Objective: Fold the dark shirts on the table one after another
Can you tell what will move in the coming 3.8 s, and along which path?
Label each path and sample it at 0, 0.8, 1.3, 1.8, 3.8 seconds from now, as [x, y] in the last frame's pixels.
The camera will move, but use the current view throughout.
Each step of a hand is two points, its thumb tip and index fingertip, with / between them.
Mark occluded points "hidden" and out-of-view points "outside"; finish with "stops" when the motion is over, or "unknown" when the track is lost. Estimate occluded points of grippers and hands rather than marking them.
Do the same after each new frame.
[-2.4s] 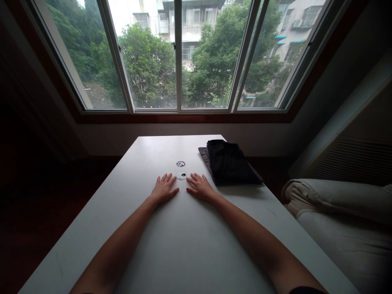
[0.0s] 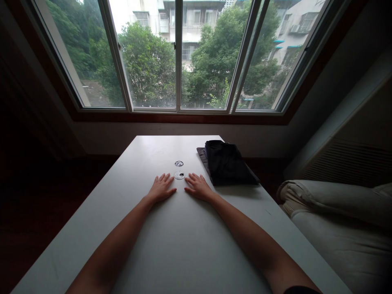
black garment with white stripes: [228, 162] [228, 162] [228, 162] [228, 162] [140, 185]

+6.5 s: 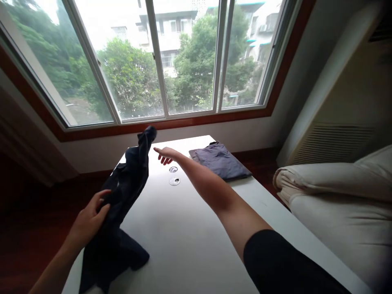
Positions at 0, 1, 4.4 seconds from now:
navy blue garment: [126, 196] [118, 175] [118, 175]
blue-gray garment with striped trim: [220, 162] [185, 172] [148, 179]
charcoal trousers: hidden [222, 164] [114, 219]
left hand: [109, 204]/[108, 195] [134, 201]/[138, 194] [96, 235]/[101, 225]
right hand: [152, 142]/[156, 149] [173, 184]/[171, 185] [154, 143]/[157, 139]

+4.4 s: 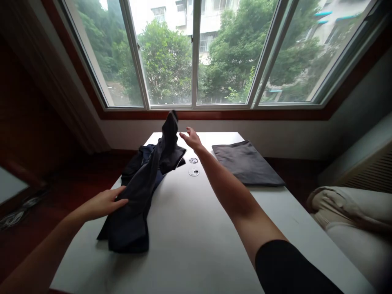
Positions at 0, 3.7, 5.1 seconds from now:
charcoal trousers: [142, 192] [143, 245] [143, 245]
black polo shirt: hidden [246, 167] [197, 209]
left hand: [128, 200]/[130, 193] [127, 220]/[136, 201] [166, 274]/[194, 252]
right hand: [183, 130]/[186, 127] [227, 162]/[227, 162] [206, 153]/[208, 156]

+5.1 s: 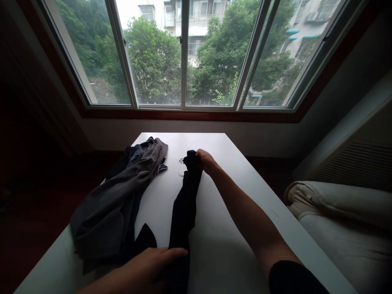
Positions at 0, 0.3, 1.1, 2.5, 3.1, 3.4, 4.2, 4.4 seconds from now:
black polo shirt: [186, 208] [128, 179] [123, 180] [110, 186] stops
left hand: [154, 279]/[183, 252] [91, 188]/[97, 164] [153, 172]/[152, 162] [179, 190]/[177, 177] [182, 193]/[180, 178] stops
right hand: [195, 152]/[197, 155] [177, 118]/[176, 121] [190, 182]/[186, 181] [191, 192]/[193, 177] unknown

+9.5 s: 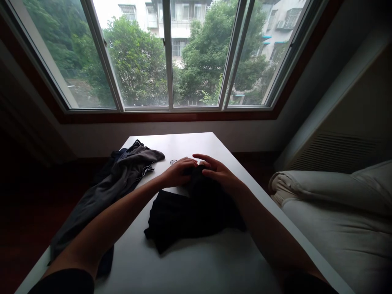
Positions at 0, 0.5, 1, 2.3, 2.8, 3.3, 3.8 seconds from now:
black polo shirt: [196, 208] [175, 194] [176, 191] [192, 165] [181, 216] [189, 211] [188, 207]
left hand: [192, 176]/[198, 167] [169, 141]/[166, 143] [164, 147]/[163, 145] [98, 48]/[94, 54] [168, 169]/[169, 166] [181, 168]/[176, 162] [184, 180]/[186, 173]
right hand: [205, 170]/[196, 155] [191, 198]/[191, 182] [212, 167]/[208, 169] [326, 42]/[292, 66] [201, 164]/[202, 164] [197, 162]/[198, 157] [205, 182]/[201, 179]

